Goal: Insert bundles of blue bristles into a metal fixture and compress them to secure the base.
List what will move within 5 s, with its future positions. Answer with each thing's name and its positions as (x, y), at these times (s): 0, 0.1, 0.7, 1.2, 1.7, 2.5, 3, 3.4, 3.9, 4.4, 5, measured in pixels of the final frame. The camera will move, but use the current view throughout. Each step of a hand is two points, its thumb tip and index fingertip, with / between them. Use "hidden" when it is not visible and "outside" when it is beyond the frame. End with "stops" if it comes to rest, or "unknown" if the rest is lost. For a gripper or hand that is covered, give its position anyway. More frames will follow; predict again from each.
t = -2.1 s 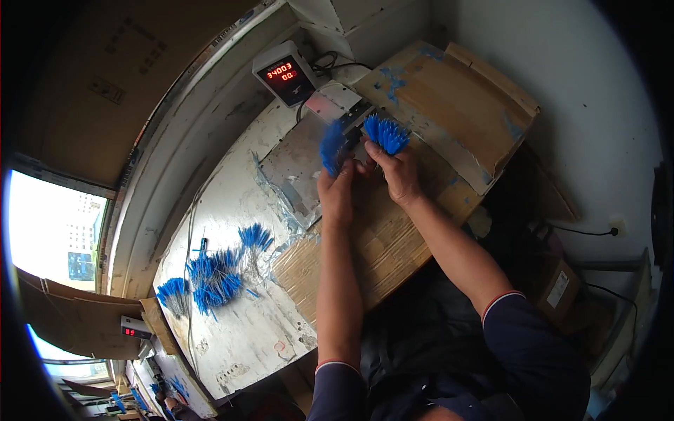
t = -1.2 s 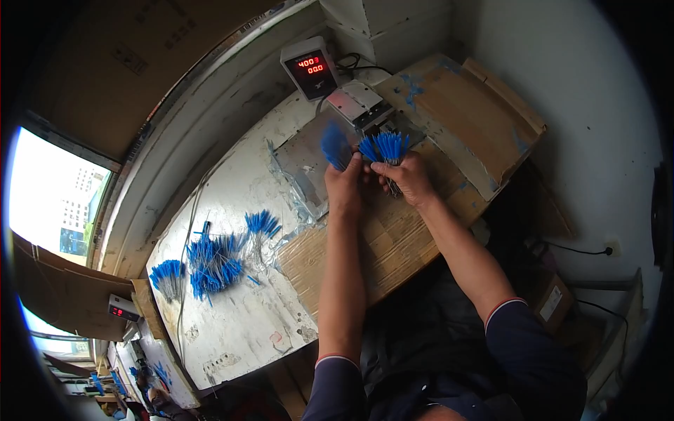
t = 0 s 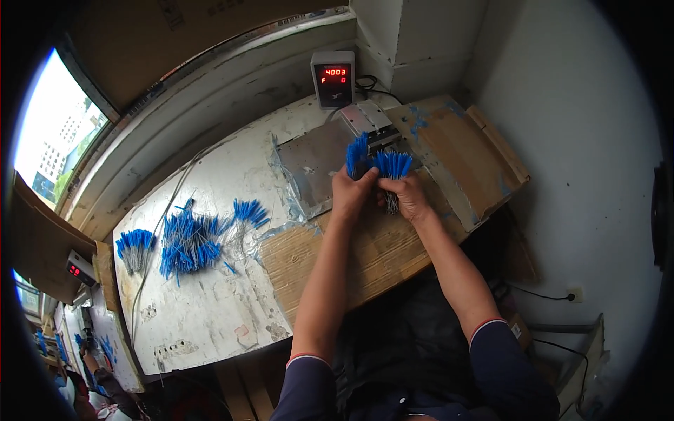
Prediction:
bundle of blue-tipped bristles: (357, 161) (353, 161) (357, 159) (326, 160) (348, 155) (371, 158) (348, 153) (356, 154) (368, 156) (355, 153) (363, 154)
bundle of blue-tipped bristles: (393, 172) (391, 172) (394, 173) (403, 157) (403, 157) (404, 163) (399, 156) (409, 156) (409, 163) (400, 159) (401, 156)
left hand: (375, 167)/(370, 168) (370, 168)/(366, 167) (369, 166)/(363, 161) (335, 159)/(334, 157) (347, 168)/(341, 159) (360, 174)/(359, 167) (349, 172)/(342, 164) (353, 171)/(348, 161) (360, 175)/(358, 168) (354, 171)/(348, 167) (358, 174)/(353, 165)
right hand: (379, 180)/(378, 173) (378, 179)/(378, 171) (380, 178)/(381, 174) (389, 164)/(392, 167) (389, 161)/(392, 162) (393, 170)/(394, 172) (389, 164)/(391, 167) (392, 159)/(393, 161) (393, 166)/(395, 168) (387, 164)/(391, 166) (389, 162)/(392, 162)

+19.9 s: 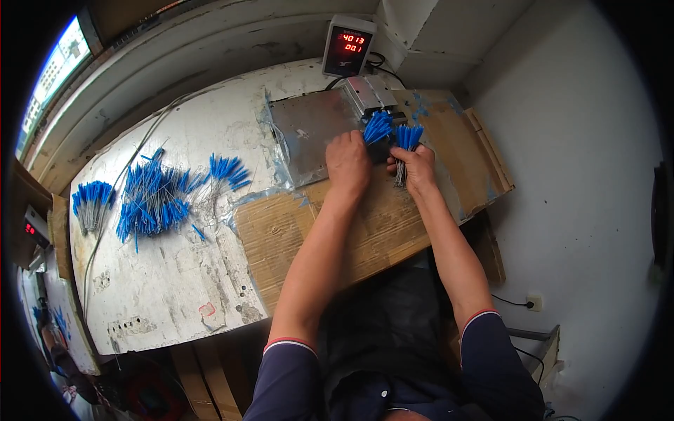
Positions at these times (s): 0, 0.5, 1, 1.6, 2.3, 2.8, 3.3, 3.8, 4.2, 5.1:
bundle of blue-tipped bristles: (376, 131) (364, 122) (370, 124) (376, 131) (364, 121) (369, 125) (370, 125) (372, 127) (358, 116) (372, 122)
left hand: (357, 146)/(358, 140) (352, 141)/(349, 133) (354, 142)/(354, 134) (358, 145)/(359, 140) (350, 140)/(349, 132) (354, 143)/(354, 135) (355, 143)/(354, 137) (355, 144)/(355, 137) (347, 138)/(344, 129) (355, 143)/(354, 134)

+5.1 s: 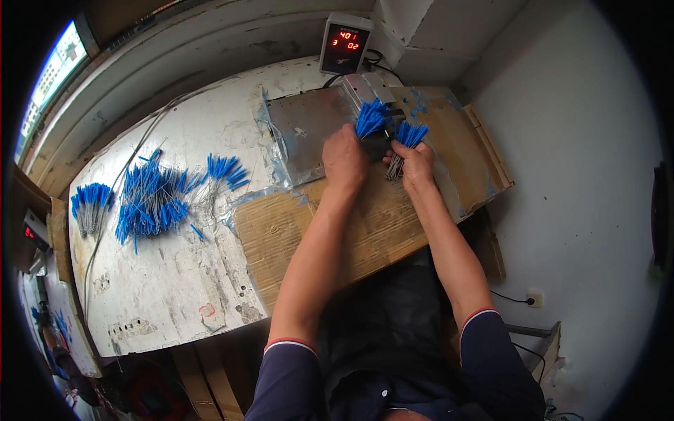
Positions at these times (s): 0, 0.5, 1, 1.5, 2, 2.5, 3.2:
bundle of blue-tipped bristles: (409, 140) (408, 140) (403, 133) (407, 139) (405, 141) (389, 145) (405, 138)
right hand: (393, 140)/(395, 140) (392, 144)/(394, 144) (387, 135)/(390, 133) (390, 139)/(391, 136) (389, 144)/(392, 143) (375, 155)/(375, 151) (391, 140)/(394, 141)

